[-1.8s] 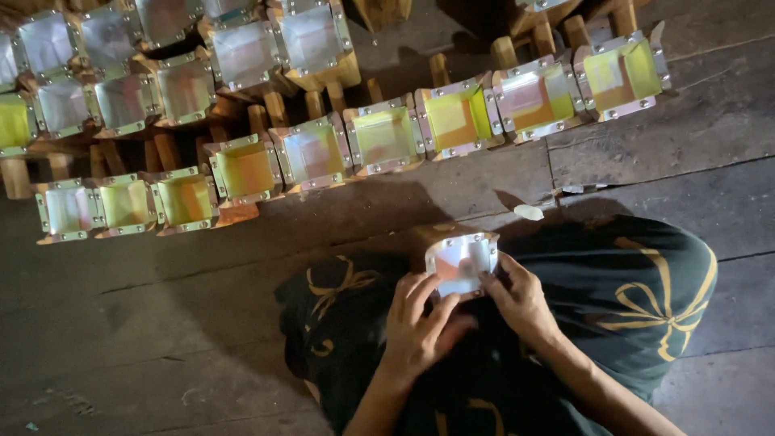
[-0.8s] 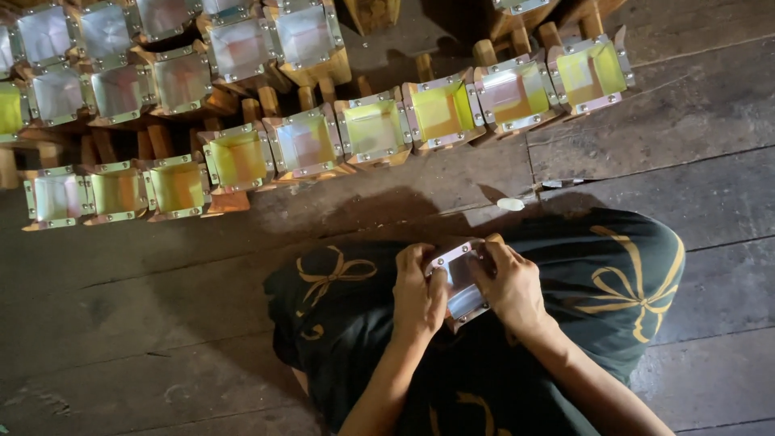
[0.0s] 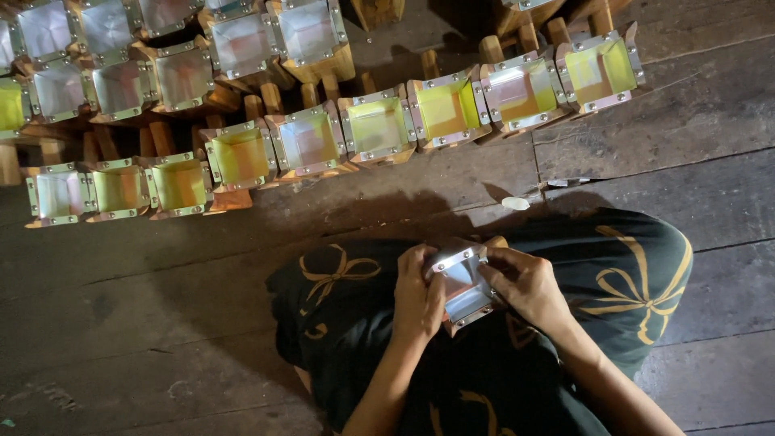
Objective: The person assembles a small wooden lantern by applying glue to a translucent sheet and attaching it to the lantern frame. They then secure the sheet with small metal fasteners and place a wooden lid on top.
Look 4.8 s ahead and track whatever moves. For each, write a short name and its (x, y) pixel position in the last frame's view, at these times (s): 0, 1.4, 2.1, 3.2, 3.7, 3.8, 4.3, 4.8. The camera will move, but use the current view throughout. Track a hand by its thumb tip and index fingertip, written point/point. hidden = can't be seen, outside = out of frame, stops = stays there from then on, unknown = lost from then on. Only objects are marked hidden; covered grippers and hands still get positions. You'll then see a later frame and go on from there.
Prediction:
small wooden lantern with metal rim and translucent lining: (463, 286) (425, 331) (399, 310) (400, 317) (429, 314) (431, 317) (400, 297) (409, 297)
left hand: (438, 278)/(435, 254) (409, 294)/(442, 276) (363, 307)/(360, 273) (379, 308)/(366, 272) (405, 342)/(398, 273) (406, 346)/(400, 283) (390, 343)/(360, 316) (399, 336)/(373, 305)
right hand: (481, 271)/(481, 256) (472, 364)/(439, 246) (421, 349)/(426, 273) (374, 291)/(379, 278) (452, 262)/(436, 274) (461, 269)/(444, 272) (445, 340)/(430, 255) (431, 334)/(424, 251)

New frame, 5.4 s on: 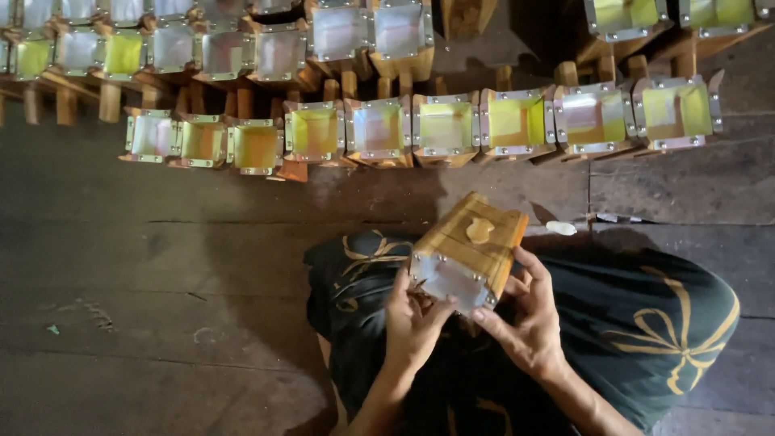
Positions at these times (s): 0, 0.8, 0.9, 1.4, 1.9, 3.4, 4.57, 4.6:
small wooden lantern with metal rim and translucent lining: (466, 254) (483, 261) (493, 260) (485, 245) (477, 237) (462, 288) (485, 259) (486, 259)
small white glue bottle with orange label: (561, 228) (561, 228) (561, 228) (561, 228) (572, 214) stops
left hand: (458, 298)/(431, 257) (439, 289)/(412, 245) (462, 325)/(407, 224) (488, 278)/(442, 224) (487, 304)/(443, 248) (445, 334)/(411, 267) (456, 291)/(442, 243) (460, 293)/(447, 242)
right hand: (476, 315)/(518, 250) (523, 267)/(522, 228) (531, 254)/(515, 232) (591, 235)/(602, 218) (559, 224)/(582, 209) (532, 297)/(521, 248) (517, 291)/(550, 250) (517, 289)/(550, 248)

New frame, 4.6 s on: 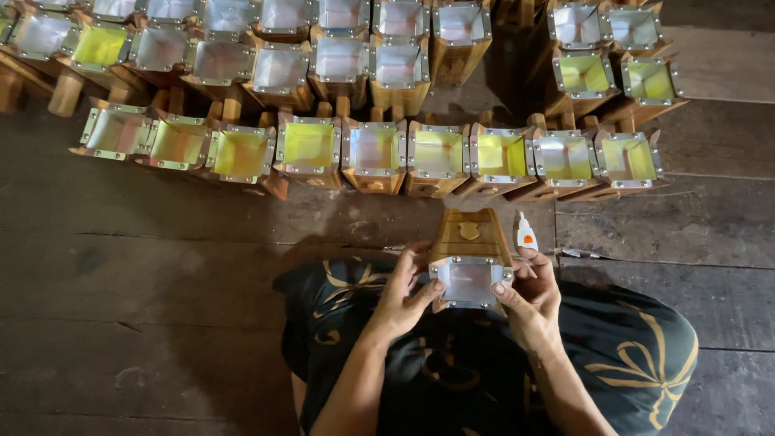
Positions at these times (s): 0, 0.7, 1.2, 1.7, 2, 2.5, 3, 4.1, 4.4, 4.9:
small wooden lantern with metal rim and translucent lining: (469, 258) (474, 257) (475, 248) (473, 248) (474, 244) (464, 238) (463, 240) (462, 253) (462, 253) (471, 258)
small white glue bottle with orange label: (526, 234) (526, 234) (526, 234) (526, 234) (526, 234) (526, 234) (526, 234) (526, 234) (537, 238) (547, 234)
left hand: (448, 286)/(434, 244) (451, 289)/(432, 250) (446, 288)/(422, 263) (445, 287)/(417, 272) (448, 291)/(419, 270) (441, 281)/(413, 269) (443, 279)/(413, 268) (438, 254)/(411, 256) (437, 254)/(413, 257) (450, 255)/(429, 256)
right hand: (495, 284)/(520, 250) (497, 285)/(518, 246) (462, 290)/(460, 283) (459, 298)/(452, 288) (464, 292)/(455, 280) (472, 309)/(461, 294) (574, 259)/(585, 249) (530, 269)/(558, 248) (538, 243)/(559, 243) (551, 237)/(564, 228)

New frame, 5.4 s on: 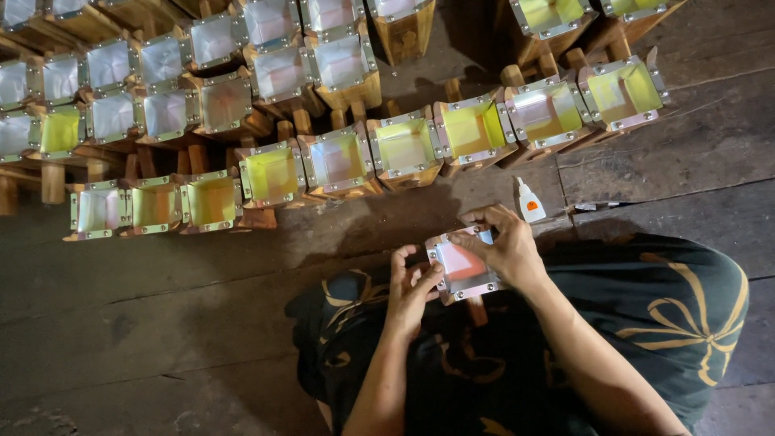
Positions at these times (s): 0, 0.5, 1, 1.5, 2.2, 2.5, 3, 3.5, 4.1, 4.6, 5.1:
small wooden lantern with metal rim and translucent lining: (464, 264) (465, 260) (469, 261) (461, 254) (456, 254) (455, 241) (460, 239) (447, 238) (451, 237) (454, 244) (454, 249)
left hand: (437, 263)/(415, 250) (435, 262)/(418, 244) (440, 267)/(417, 244) (433, 275)/(410, 249) (422, 276)/(408, 253) (432, 282)/(410, 265) (433, 283)/(404, 271) (424, 281)/(399, 270) (435, 285)/(406, 275) (430, 283)/(405, 275) (429, 280)/(403, 272)
right hand: (449, 239)/(461, 219) (498, 216)/(485, 214) (500, 227)/(489, 221) (498, 256)/(491, 229) (495, 270)/(489, 242) (508, 279)/(510, 277) (447, 309)/(447, 283) (524, 279)/(532, 269) (502, 288)/(510, 256) (489, 291)/(497, 264) (486, 287)/(494, 262)

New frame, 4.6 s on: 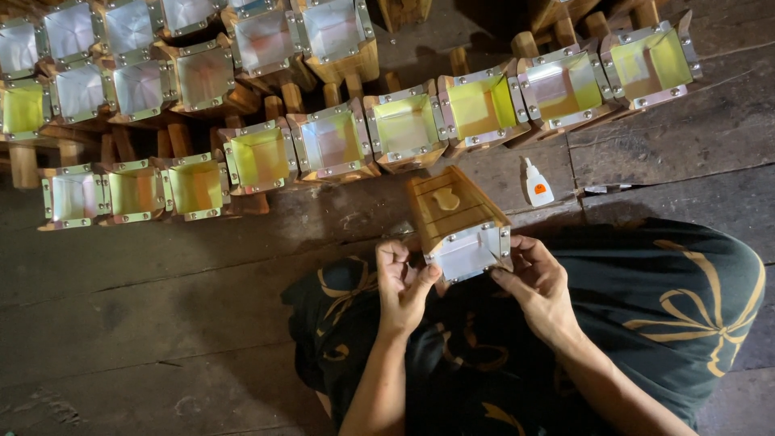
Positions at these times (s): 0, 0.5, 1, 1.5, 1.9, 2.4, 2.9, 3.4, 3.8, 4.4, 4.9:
small wooden lantern with metal rim and translucent lining: (458, 225) (458, 230) (460, 223) (461, 218) (465, 220) (463, 219) (454, 216) (453, 218) (454, 233) (455, 240) (447, 239)
left hand: (432, 266)/(405, 257) (431, 263)/(403, 254) (441, 271)/(410, 257) (443, 282)/(408, 268) (453, 285)/(416, 274) (451, 285)/(414, 275) (432, 280)/(403, 259) (427, 277)/(400, 256) (435, 272)/(406, 258) (441, 262)/(411, 248) (421, 253)/(398, 243)
right hand: (493, 275)/(503, 246) (491, 271)/(500, 244) (496, 274)/(503, 248) (501, 277)/(508, 251) (499, 278)/(506, 244) (496, 278)/(502, 244) (496, 280)/(506, 249) (495, 279)/(504, 248) (493, 275)/(496, 249) (491, 269)/(491, 249) (483, 267)/(484, 249)

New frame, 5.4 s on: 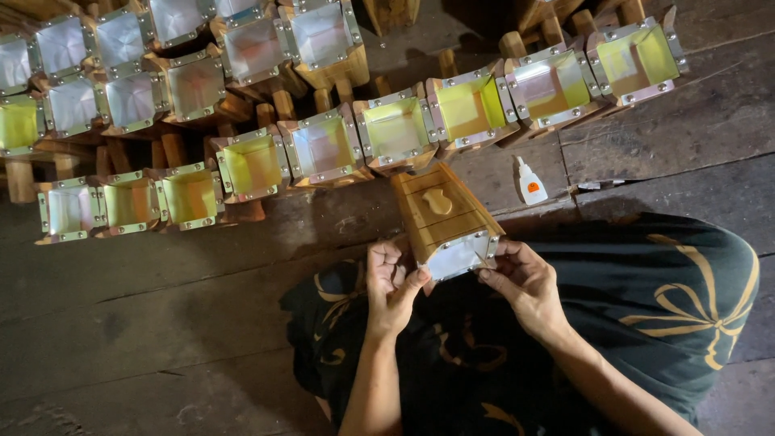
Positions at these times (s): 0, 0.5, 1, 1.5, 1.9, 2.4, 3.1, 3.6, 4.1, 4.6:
small wooden lantern with metal rim and translucent lining: (448, 223) (443, 224) (443, 229) (449, 227) (448, 245) (457, 253) (452, 250) (450, 250) (443, 251) (443, 252)
left hand: (427, 269)/(399, 256) (413, 275)/(392, 257) (404, 270)/(385, 257) (418, 279)/(391, 264) (412, 257)/(392, 254) (425, 253)/(409, 246) (416, 249)/(405, 239) (424, 257)/(410, 240) stops
right hand: (482, 272)/(487, 252) (476, 283)/(488, 256) (482, 287)/(495, 261) (482, 286)/(497, 264) (489, 275)/(489, 256) (480, 251)/(485, 222) (472, 252)/(477, 222) (460, 238)/(455, 232) (452, 235)/(448, 227) (446, 233)/(441, 228)

